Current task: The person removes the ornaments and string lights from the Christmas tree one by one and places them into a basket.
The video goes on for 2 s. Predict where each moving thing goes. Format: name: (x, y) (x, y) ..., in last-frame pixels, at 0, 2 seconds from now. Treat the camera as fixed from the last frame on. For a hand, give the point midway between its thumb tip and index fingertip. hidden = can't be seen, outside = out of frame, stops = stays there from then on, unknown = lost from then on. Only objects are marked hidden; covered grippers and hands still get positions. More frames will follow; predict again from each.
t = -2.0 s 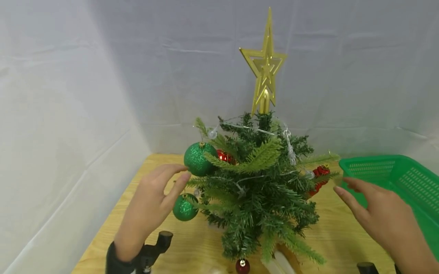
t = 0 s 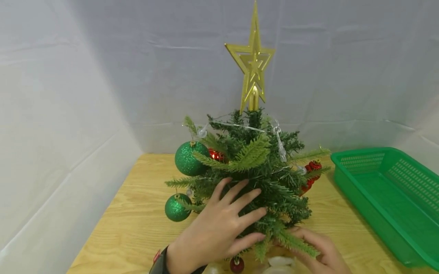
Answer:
flat white ornament: (280, 266) (305, 271)
right hand: (279, 239) (318, 245)

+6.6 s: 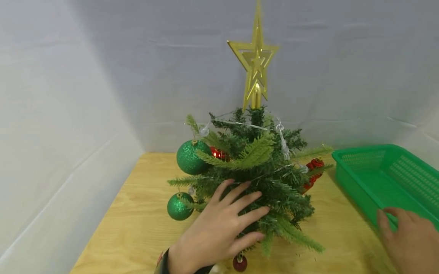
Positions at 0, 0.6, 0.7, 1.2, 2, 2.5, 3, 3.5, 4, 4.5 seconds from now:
small dark red bauble: (239, 263) (239, 263) (239, 263) (239, 263) (239, 263) (239, 263) (233, 267) (239, 266) (256, 269) (254, 268)
left hand: (261, 220) (260, 218) (260, 218) (259, 218) (200, 185) (178, 152) (187, 154) stops
right hand: (367, 209) (312, 216) (308, 217) (263, 241) (233, 260) (232, 261) (231, 252) stops

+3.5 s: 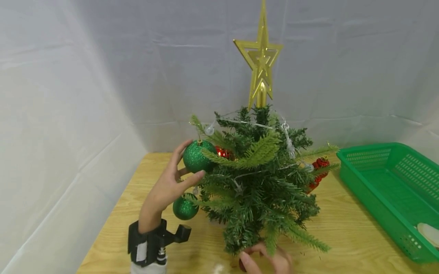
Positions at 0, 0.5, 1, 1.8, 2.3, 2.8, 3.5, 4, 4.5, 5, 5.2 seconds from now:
small dark red bauble: (244, 264) (261, 268) (259, 266) hidden hidden hidden hidden hidden hidden hidden hidden
right hand: (236, 247) (238, 248) (235, 249) (224, 266) (234, 271) (242, 266) (308, 223) (331, 203) (376, 186) (395, 198) (396, 201)

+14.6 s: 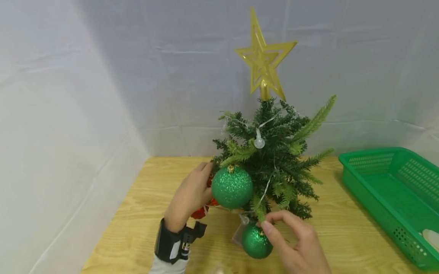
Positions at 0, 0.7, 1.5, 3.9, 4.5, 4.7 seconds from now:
small green glitter bauble: (257, 241) (266, 251) (274, 254) hidden (419, 245) (419, 245)
left hand: (214, 171) (214, 172) (214, 173) (214, 172) (217, 181) (219, 181)
right hand: (254, 219) (263, 219) (256, 238) (385, 191) (270, 193) (255, 191)

